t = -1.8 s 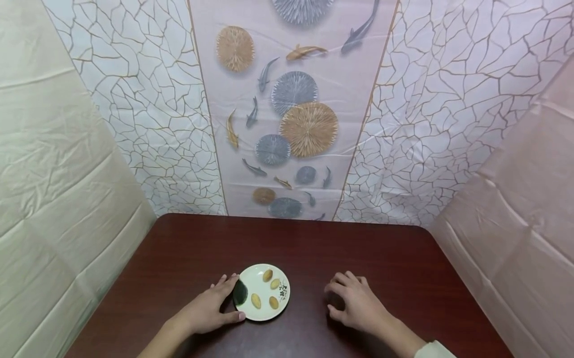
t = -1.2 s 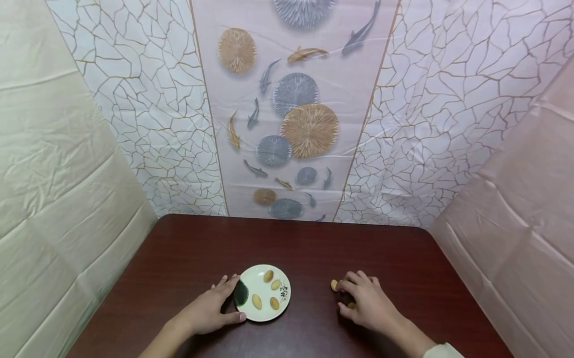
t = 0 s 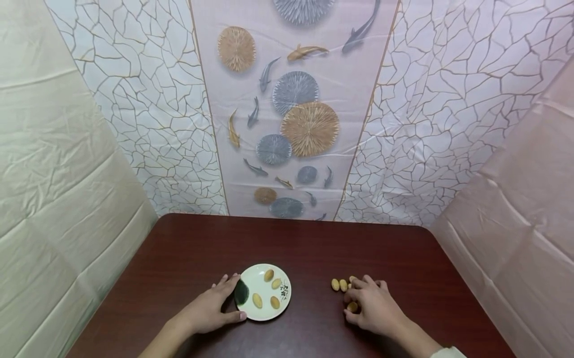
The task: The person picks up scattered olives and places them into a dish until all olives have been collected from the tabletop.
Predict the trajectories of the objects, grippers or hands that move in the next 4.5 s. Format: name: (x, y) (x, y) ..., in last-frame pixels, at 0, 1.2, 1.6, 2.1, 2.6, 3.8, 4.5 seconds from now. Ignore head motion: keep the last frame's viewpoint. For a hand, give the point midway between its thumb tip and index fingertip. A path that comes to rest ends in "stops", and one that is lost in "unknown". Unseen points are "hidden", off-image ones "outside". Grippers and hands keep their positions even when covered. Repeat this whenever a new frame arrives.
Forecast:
yellow-brown olive: (352, 306) (339, 301) (332, 298) (323, 296) (315, 295) (292, 292) (287, 291)
right hand: (351, 306) (338, 303) (332, 300) (324, 298) (314, 298) (292, 295) (288, 293)

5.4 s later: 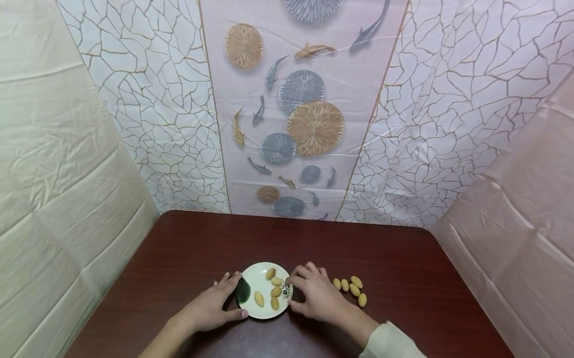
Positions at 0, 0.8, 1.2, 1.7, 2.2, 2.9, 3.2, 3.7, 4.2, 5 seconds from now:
yellow olive: (337, 283) (337, 283) (337, 283) (337, 283) (337, 283) (338, 285) (337, 286) (331, 286) (320, 287) (296, 290)
right hand: (292, 291) (308, 294) (315, 290) (325, 284) (333, 283) (339, 286) (338, 286) (331, 286) (322, 288) (298, 289)

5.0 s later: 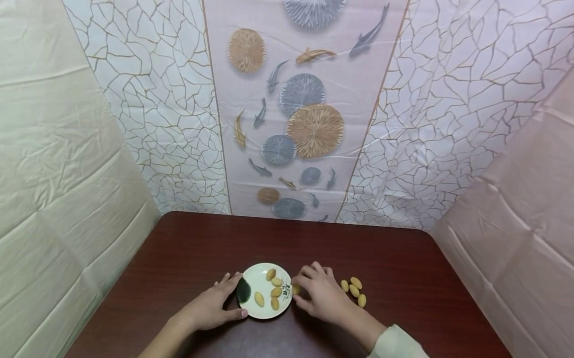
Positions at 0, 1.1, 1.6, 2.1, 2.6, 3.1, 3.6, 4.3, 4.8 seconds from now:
yellow olive: (296, 289) (280, 296) stops
right hand: (298, 289) (290, 292) (294, 293) (306, 292) (316, 290) (326, 287) (336, 287) (343, 288) (345, 289)

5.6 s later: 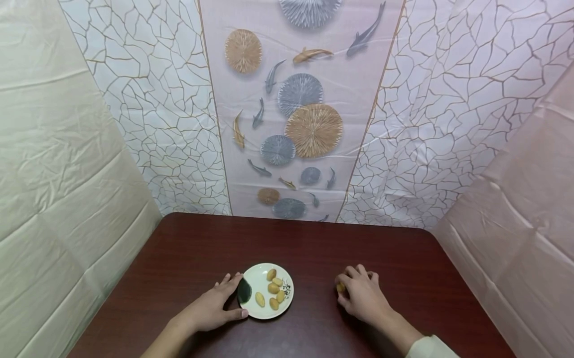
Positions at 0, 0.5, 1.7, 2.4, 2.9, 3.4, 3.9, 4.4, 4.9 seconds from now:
yellow olive: (341, 287) (328, 290) (290, 294) (289, 293) (286, 291) stops
right hand: (343, 289) (331, 291) (294, 295) (293, 293) (292, 288) (295, 286) (308, 286) (320, 287) (331, 289)

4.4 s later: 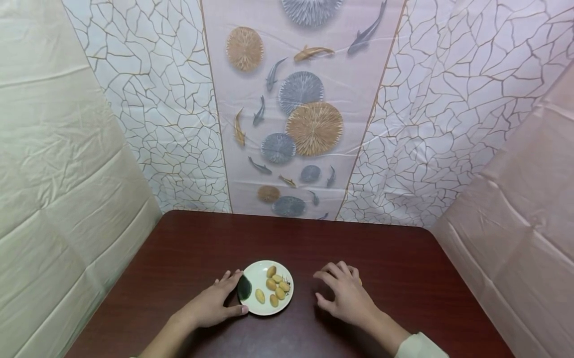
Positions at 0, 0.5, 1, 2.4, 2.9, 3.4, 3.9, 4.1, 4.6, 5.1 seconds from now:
right hand: (320, 284) (330, 286) (340, 291) (361, 298) (361, 300) (361, 301) (359, 301) (360, 301) (358, 299) (350, 296)

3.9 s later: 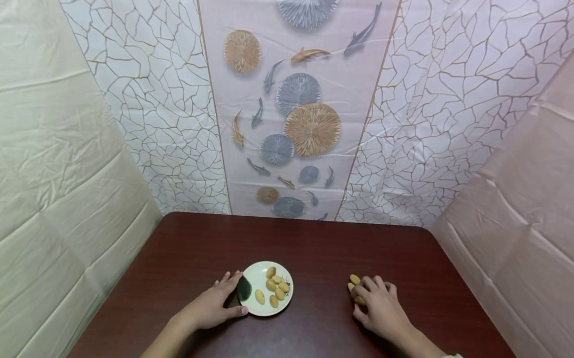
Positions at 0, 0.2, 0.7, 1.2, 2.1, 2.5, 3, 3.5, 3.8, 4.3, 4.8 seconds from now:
yellow olive: (360, 299) (360, 299) (357, 298) (350, 297) (334, 293) (324, 291) (310, 291) (302, 289) (295, 288) (283, 286) (276, 288)
right hand: (359, 301) (359, 300) (357, 298) (349, 295) (335, 292) (326, 290) (311, 290) (301, 289) (295, 287) (283, 286) (277, 289)

